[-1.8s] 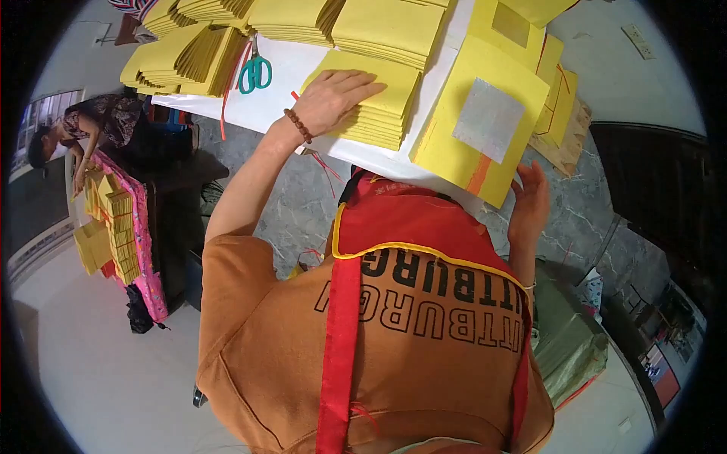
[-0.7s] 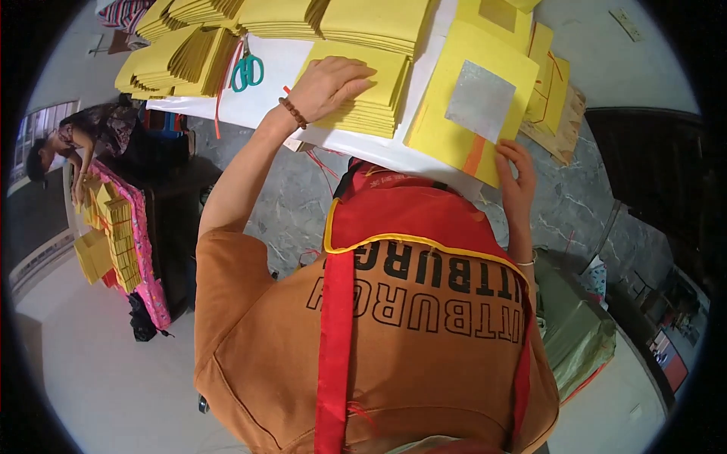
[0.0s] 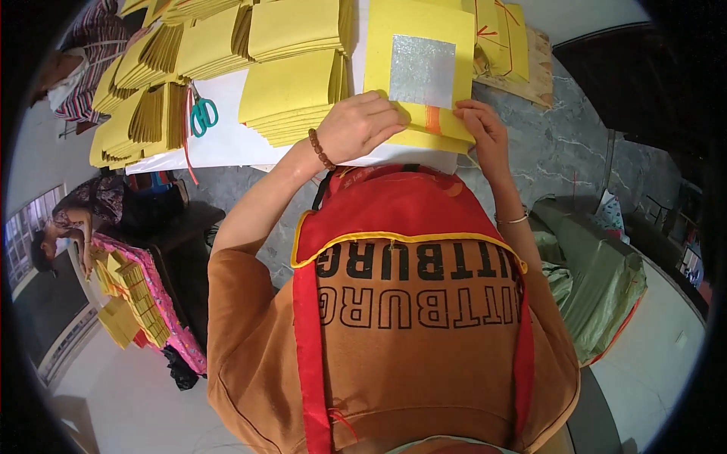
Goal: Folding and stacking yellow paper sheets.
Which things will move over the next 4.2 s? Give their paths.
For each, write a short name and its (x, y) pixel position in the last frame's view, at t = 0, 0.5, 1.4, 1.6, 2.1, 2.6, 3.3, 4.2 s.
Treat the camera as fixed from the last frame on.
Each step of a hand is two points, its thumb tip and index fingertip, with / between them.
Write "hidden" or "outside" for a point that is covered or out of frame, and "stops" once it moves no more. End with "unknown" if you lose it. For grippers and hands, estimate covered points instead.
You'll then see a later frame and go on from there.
yellow paper sheet with silver square: (419, 73) (419, 75) (419, 68) (420, 67) (424, 89) (426, 73) (422, 72) (422, 59)
left hand: (399, 131)/(403, 121) (399, 143)/(403, 131) (394, 115)/(391, 113) (393, 128)/(398, 105) (373, 126)/(392, 117) (382, 72)/(368, 82) (378, 69)/(367, 77) (441, 100)/(444, 60)
right hand: (466, 115)/(456, 113) (467, 115)/(459, 108) (463, 122)/(458, 109) (453, 122)/(455, 108) (461, 146)/(461, 124) (463, 99)/(472, 72) (460, 88)/(466, 71) (463, 101)/(477, 76)

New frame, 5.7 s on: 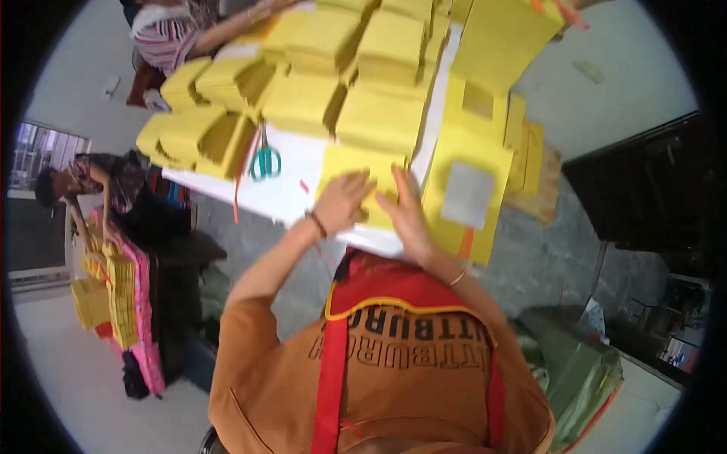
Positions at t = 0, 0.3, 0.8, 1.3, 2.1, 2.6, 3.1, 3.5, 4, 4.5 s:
stack of folded yellow paper: (363, 195) (363, 182) (366, 189) (351, 196) (350, 181) (341, 184) (346, 186) stops
left hand: (361, 200)/(373, 169) (341, 180)/(330, 161) (348, 187)/(348, 184) (334, 204)/(333, 184) (319, 210)/(330, 159) (311, 198)/(296, 149) (315, 201)/(298, 180) (314, 201)/(303, 190) (309, 204)/(308, 194) (308, 203)/(305, 190)
right hand: (377, 188)/(393, 157) (379, 192)/(392, 171) (384, 203)/(397, 184) (378, 214)/(415, 190) (362, 210)/(381, 186) (374, 209)/(389, 190) stops

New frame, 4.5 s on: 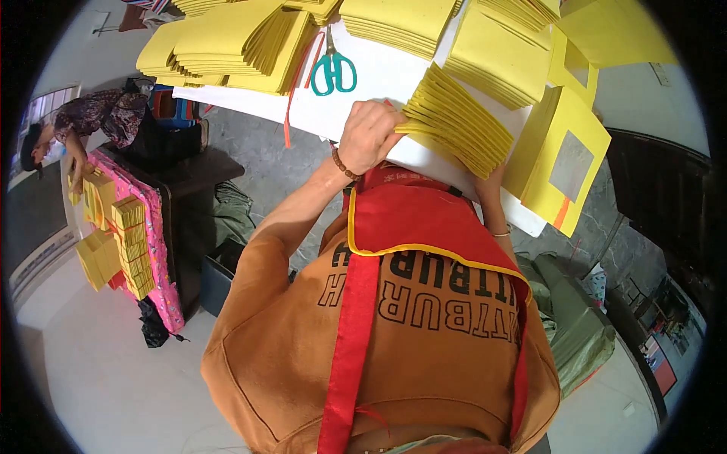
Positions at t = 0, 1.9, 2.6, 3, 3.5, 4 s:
left hand: (402, 134)/(404, 119) (401, 133)/(419, 114) (403, 135)/(415, 125) (404, 136)/(417, 124) (406, 137)/(412, 110) (405, 139)/(427, 107)

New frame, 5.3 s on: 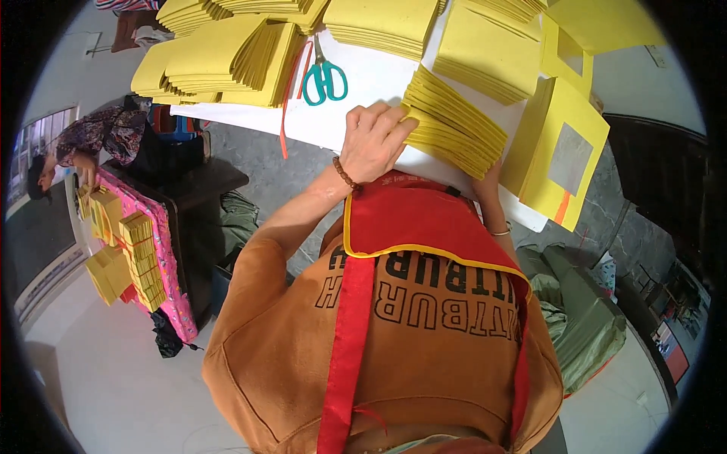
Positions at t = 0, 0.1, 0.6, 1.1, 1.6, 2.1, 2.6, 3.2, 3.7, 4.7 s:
left hand: (401, 142)/(414, 121) (400, 139)/(413, 122) (403, 139)/(418, 116) (401, 140)/(409, 113) (403, 138)/(407, 114) (403, 136)/(404, 110) (397, 142)/(404, 115) (401, 139)/(411, 109) (401, 139)/(416, 104) (408, 140)/(428, 95)

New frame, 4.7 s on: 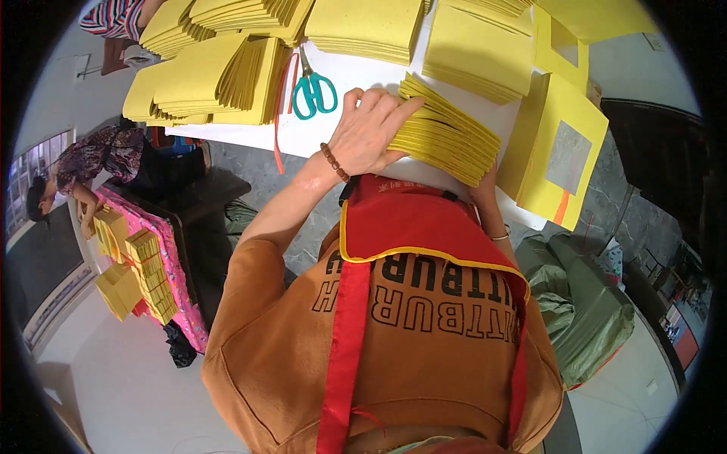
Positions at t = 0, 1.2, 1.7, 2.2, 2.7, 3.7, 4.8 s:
stack of folded yellow paper: (446, 129) (442, 124) (444, 124) (449, 120) (438, 106) (430, 110) (441, 114)
left hand: (400, 150)/(418, 104) (408, 138)/(411, 91) (415, 138)/(410, 78) (409, 140)/(410, 78) (430, 145)/(404, 80) (415, 146)/(410, 102) (420, 154)/(402, 96)
right hand: (449, 160)/(472, 136) (446, 158)/(473, 132) (447, 154)/(475, 128) (461, 151)/(470, 127) (450, 159)/(451, 124) (421, 147)/(449, 107) (441, 148)/(460, 101)

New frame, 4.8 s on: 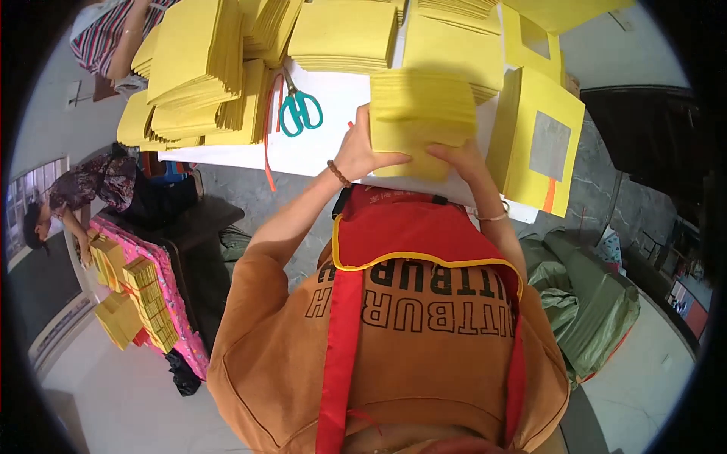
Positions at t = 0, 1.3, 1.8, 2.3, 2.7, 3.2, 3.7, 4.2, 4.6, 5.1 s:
stack of folded yellow paper: (421, 119) (406, 124) (411, 144) (408, 133) (401, 118) (399, 109) stops
left hand: (405, 160)/(384, 107) (366, 138)/(326, 48) (381, 151)/(372, 115) (375, 117)/(376, 107) (370, 99)/(379, 109) (373, 87)/(369, 91) (321, 89)/(330, 91) (403, 177)/(401, 168) (385, 159)/(381, 148) (398, 140)/(404, 115)
right hand: (424, 152)/(439, 105) (430, 181)/(464, 119) (426, 161)/(445, 124) (438, 136)/(431, 125) (443, 107)/(431, 110) (448, 97)/(430, 96) (472, 128)/(469, 114) (600, 367)/(601, 367) (598, 427)/(606, 430) (605, 189)/(601, 176)

